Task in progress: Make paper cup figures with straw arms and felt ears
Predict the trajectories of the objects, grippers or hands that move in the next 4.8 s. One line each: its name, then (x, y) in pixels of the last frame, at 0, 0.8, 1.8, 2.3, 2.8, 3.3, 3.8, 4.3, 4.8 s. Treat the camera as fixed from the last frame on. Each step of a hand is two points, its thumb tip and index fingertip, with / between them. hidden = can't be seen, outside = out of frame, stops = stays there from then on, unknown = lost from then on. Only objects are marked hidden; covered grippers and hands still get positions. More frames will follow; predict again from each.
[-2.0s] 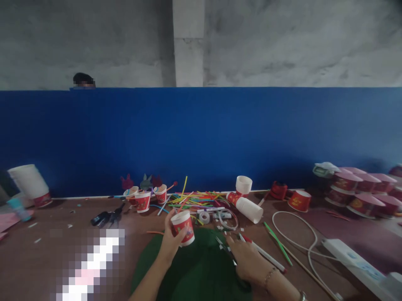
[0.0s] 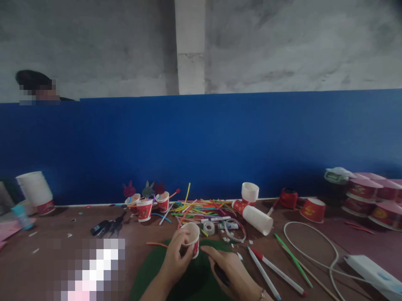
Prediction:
black-handled scissors: (219, 269) (217, 272) (222, 260) (221, 263) (220, 263) (222, 260) (225, 255) (222, 264) (220, 269)
left hand: (191, 244)/(191, 249) (192, 243)/(193, 246) (192, 244)/(193, 245) (192, 243)/(192, 244) (192, 244)/(193, 245) (196, 247)/(195, 250) (191, 242)/(184, 219) (199, 253)/(194, 231) (196, 249)/(190, 227)
right hand: (213, 269)/(200, 252) (206, 265)/(200, 249) (209, 255)/(200, 250) (208, 254)/(199, 251) (208, 254)/(199, 249) (206, 254)/(199, 249) (209, 247)/(202, 241) (209, 256)/(199, 253) (210, 259)/(195, 256)

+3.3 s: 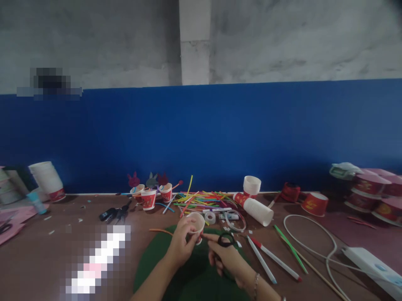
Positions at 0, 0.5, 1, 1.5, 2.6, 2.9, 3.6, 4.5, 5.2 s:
red and white paper cup: (196, 227) (197, 226) (192, 229) (191, 232) (199, 227) (196, 245) (195, 229) hidden (202, 232)
black-handled scissors: (222, 247) (226, 243) (223, 250) (220, 254) (226, 244) (226, 257) (235, 237) (223, 253) (221, 255)
left hand: (197, 234)/(197, 237) (193, 229)/(187, 209) (201, 239)/(196, 220) (198, 236)/(192, 216) (200, 242)/(194, 213) (202, 250)/(199, 227) (200, 243)/(204, 233) unknown
right hand: (207, 241)/(200, 236) (210, 234)/(204, 229) (210, 242)/(200, 239) (211, 245)/(197, 242) (216, 237)/(209, 237) (216, 252)/(206, 250) (217, 229)/(215, 220) (209, 241)/(208, 242) (210, 239)/(202, 234)

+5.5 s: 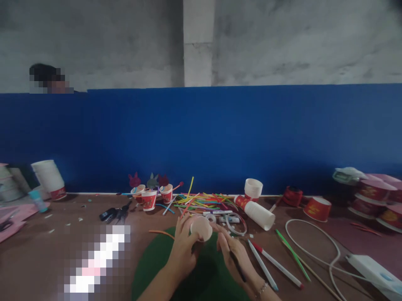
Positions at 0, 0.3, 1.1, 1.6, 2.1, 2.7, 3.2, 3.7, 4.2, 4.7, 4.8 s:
black-handled scissors: (234, 258) (230, 264) (218, 263) (218, 264) (216, 264) (223, 257) (222, 259) (227, 254) (224, 253) (225, 253) (230, 247)
left hand: (199, 241)/(203, 240) (196, 239)/(196, 235) (195, 234)/(198, 236) (195, 233)/(197, 235) (196, 234)/(198, 236) (198, 233)/(200, 236) (200, 235)/(202, 239) (198, 235)/(192, 216) (199, 234)/(192, 222) (204, 245)/(194, 217) (202, 244)/(194, 216)
right hand: (219, 234)/(211, 227) (214, 239)/(208, 244) (211, 245)/(208, 247) (211, 245)/(207, 246) (210, 247)/(207, 246) (209, 242)/(202, 258) (207, 245)/(200, 259) (209, 240)/(206, 255) (211, 238)/(206, 254) (211, 239)/(211, 252) (212, 236)/(207, 252)

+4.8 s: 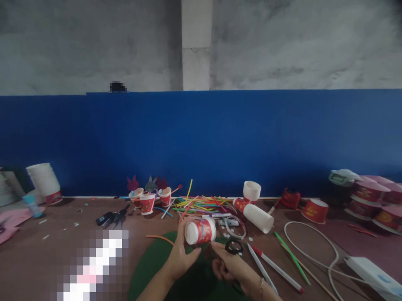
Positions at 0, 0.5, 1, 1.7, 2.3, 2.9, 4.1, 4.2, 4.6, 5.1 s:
red and white paper cup: (200, 232) (206, 238) (201, 242) (206, 239) (187, 227) (203, 236) (186, 232) stops
black-handled scissors: (229, 251) (225, 259) (223, 264) (226, 259) (228, 260) (224, 261) (211, 278) (211, 277) (216, 265) (210, 274)
left hand: (201, 248)/(193, 219) (201, 251)/(199, 229) (209, 253)/(204, 232) (197, 242)/(197, 222) (184, 229)/(183, 230) (190, 229)/(200, 243) (185, 224)/(186, 223) (184, 224)/(186, 222) (187, 222)/(181, 221) (189, 223)/(182, 222)
right hand: (211, 240)/(206, 257) (206, 252)/(205, 282) (206, 261)/(211, 289) (211, 245)/(206, 268) (217, 244)/(215, 242) (204, 251)/(208, 241) (202, 253)/(199, 255) (203, 254)/(199, 255) (201, 251)/(197, 263) (201, 252)/(199, 263)

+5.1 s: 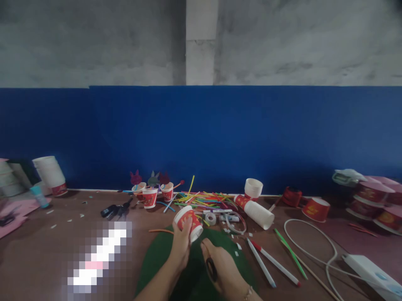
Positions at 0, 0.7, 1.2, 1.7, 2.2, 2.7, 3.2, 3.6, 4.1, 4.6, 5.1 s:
red and white paper cup: (188, 224) (194, 226) (195, 226) (196, 226) (184, 220) (194, 227) (209, 246) (205, 241) (168, 218) (173, 218) (193, 227)
black-handled scissors: (210, 266) (218, 255) (217, 257) (217, 260) (226, 252) (227, 235) (225, 248) stops
thin white paper ring: (236, 223) (236, 223) (236, 223) (236, 223) (236, 223) (236, 223) (236, 223) (236, 223) (236, 223) (231, 221) (226, 224)
left hand: (191, 217)/(183, 216) (195, 220)/(192, 215) (201, 225)/(201, 227) (199, 225)/(200, 224) (191, 220)/(190, 217) (203, 241)/(196, 222) (216, 280)/(210, 235) (214, 264)/(205, 229) (178, 216)/(167, 212) (184, 219)/(174, 214) (200, 236)/(193, 219)
right hand: (202, 245)/(200, 255) (206, 243)/(196, 258) (205, 246)/(204, 257) (206, 245)/(207, 254) (209, 239)/(204, 251) (234, 237)/(227, 223) (223, 223)/(218, 221) (223, 222)/(216, 221) (212, 226)/(205, 219) (219, 225)/(213, 219) (230, 226)/(227, 215)

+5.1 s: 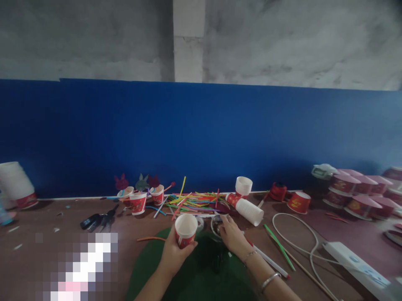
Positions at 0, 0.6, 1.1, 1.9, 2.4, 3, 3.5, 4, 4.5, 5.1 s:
red and white paper cup: (186, 231) (201, 249) (201, 250) (197, 247) (201, 252) (199, 250) (199, 249) (199, 249) (202, 250) (190, 221)
thin wooden stick tool with pink end: (262, 201) (262, 201) (262, 201) (262, 201) (262, 201) (262, 201) (262, 201) (267, 197) (260, 197) (263, 193)
left hand: (194, 240)/(185, 223) (206, 272)/(202, 240) (210, 278)/(204, 241) (207, 269)/(200, 238) (210, 276)/(205, 244) (209, 272)/(203, 243) (207, 270)/(203, 244) (208, 270)/(203, 242) (211, 274)/(205, 236) (196, 235)/(194, 210)
right hand: (222, 226)/(220, 215) (236, 232)/(228, 225) (215, 218)/(208, 215) (197, 215)/(195, 208) (211, 228)/(202, 213) (210, 223)/(201, 213) (259, 204)/(261, 201) (261, 203)/(265, 206) (283, 205)/(279, 206) (277, 204)/(275, 208)

